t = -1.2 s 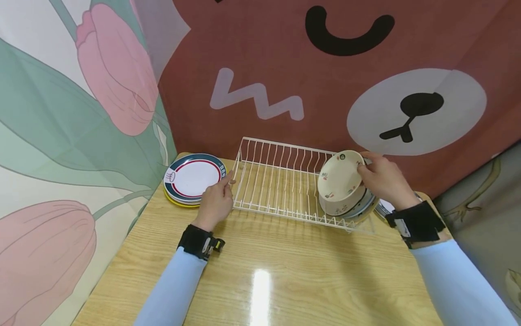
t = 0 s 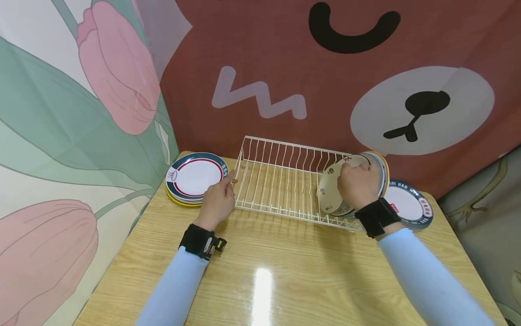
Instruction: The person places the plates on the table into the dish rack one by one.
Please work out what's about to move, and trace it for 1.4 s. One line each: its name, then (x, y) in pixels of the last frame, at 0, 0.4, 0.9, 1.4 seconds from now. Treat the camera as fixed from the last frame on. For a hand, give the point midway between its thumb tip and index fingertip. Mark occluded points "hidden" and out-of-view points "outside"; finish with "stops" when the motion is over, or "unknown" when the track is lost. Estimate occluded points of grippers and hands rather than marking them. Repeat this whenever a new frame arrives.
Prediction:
small cream patterned plate: (332, 187) (327, 192) stops
right hand: (346, 175) (343, 182) (344, 187) (343, 180)

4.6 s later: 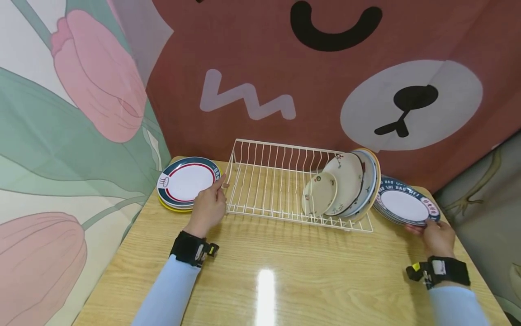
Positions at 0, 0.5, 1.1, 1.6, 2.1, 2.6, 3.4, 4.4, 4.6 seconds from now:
blue-rimmed lettered plate: (405, 204) (417, 197) (428, 179) (402, 165) (368, 168) (342, 176) (320, 185) (314, 189) (314, 188)
right hand: (434, 220) (445, 212) (464, 188) (443, 166) (411, 157) (372, 157) (337, 171) stops

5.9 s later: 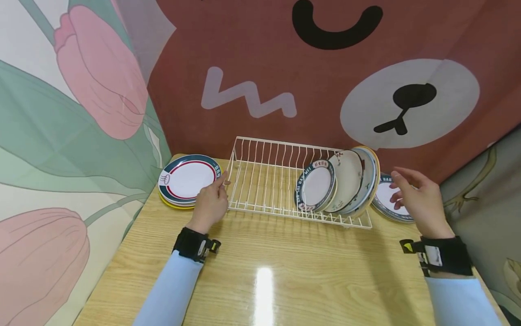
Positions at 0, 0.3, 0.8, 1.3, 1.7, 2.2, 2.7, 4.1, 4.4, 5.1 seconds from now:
blue-rimmed lettered plate: (395, 197) (395, 197) (395, 197) (398, 195) (400, 198) (412, 203) (413, 204) (430, 171) (412, 166) (373, 155)
right hand: (398, 172) (420, 181) (433, 204) (415, 214) (415, 218) (440, 214) (438, 214) (463, 175) unknown

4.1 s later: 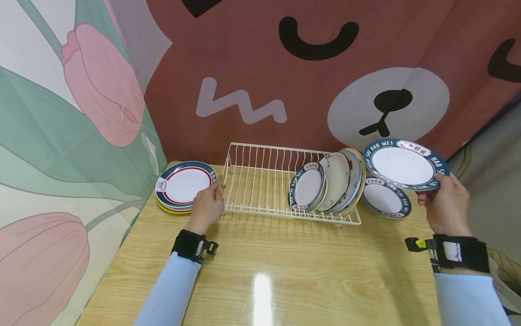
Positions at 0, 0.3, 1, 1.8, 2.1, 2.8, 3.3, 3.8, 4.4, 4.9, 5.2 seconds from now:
blue-rimmed lettered plate: (405, 165) (391, 161) (357, 153) (318, 170) (312, 176) (300, 184) stops

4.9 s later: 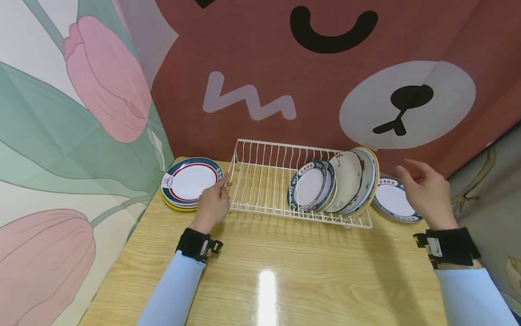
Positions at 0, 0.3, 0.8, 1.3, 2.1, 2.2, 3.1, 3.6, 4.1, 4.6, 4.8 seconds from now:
blue-rimmed lettered plate: (396, 199) (396, 199) (396, 199) (398, 197) (398, 200) (400, 201) (406, 200) (417, 193) (426, 175) (409, 159) (394, 156)
right hand: (407, 164) (425, 182) (437, 213) (411, 217) (412, 221) (416, 219) (426, 215) (441, 207) (456, 189) (443, 166) (429, 159)

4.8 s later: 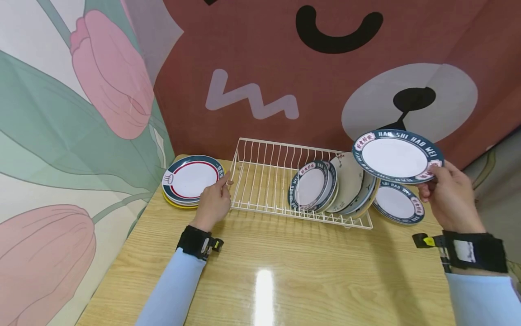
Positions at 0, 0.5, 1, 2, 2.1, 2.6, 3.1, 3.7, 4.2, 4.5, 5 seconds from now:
blue-rimmed lettered plate: (397, 157) (357, 155) (327, 164) (303, 183) stops
right hand: (431, 161) (388, 153) (350, 155) (318, 170) (317, 172) (318, 171) (322, 165) (370, 156) (415, 169) (428, 181) (434, 203)

